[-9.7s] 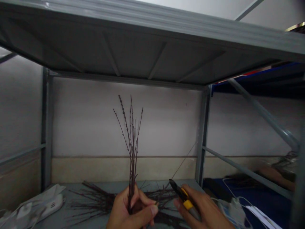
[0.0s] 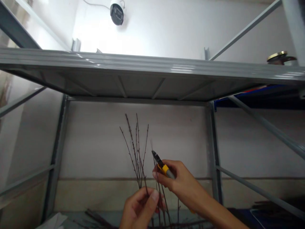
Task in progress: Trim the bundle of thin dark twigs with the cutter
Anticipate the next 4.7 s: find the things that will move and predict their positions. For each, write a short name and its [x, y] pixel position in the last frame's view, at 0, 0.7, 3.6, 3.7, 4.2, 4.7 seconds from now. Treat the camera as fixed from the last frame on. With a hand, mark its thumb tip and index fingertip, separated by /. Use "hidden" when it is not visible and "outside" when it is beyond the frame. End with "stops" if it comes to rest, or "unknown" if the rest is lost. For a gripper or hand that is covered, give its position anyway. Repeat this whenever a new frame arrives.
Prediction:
yellow and black cutter: [163, 167] [163, 169] [182, 166] [179, 167] [174, 170] [177, 171]
branched dark twig: [161, 197] [163, 202] hidden [166, 196] [167, 208] [168, 208]
right hand: [155, 175]/[156, 177] [155, 175]/[155, 178] [170, 168]/[181, 181] [167, 172]/[172, 181] [165, 177]/[167, 183] [167, 178]/[168, 183]

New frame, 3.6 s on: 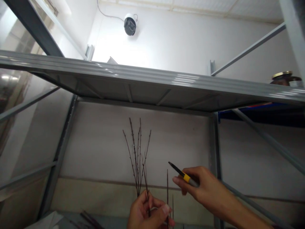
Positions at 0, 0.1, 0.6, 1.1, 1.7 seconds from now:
yellow and black cutter: [184, 176] [182, 177] [177, 179] [179, 181] [178, 192]
branched dark twig: hidden [167, 205] [168, 217] [169, 216] [163, 217]
right hand: [173, 176]/[182, 191] [169, 180]/[174, 190] [167, 185]/[169, 191] [169, 186]/[170, 191] [174, 192]/[171, 193]

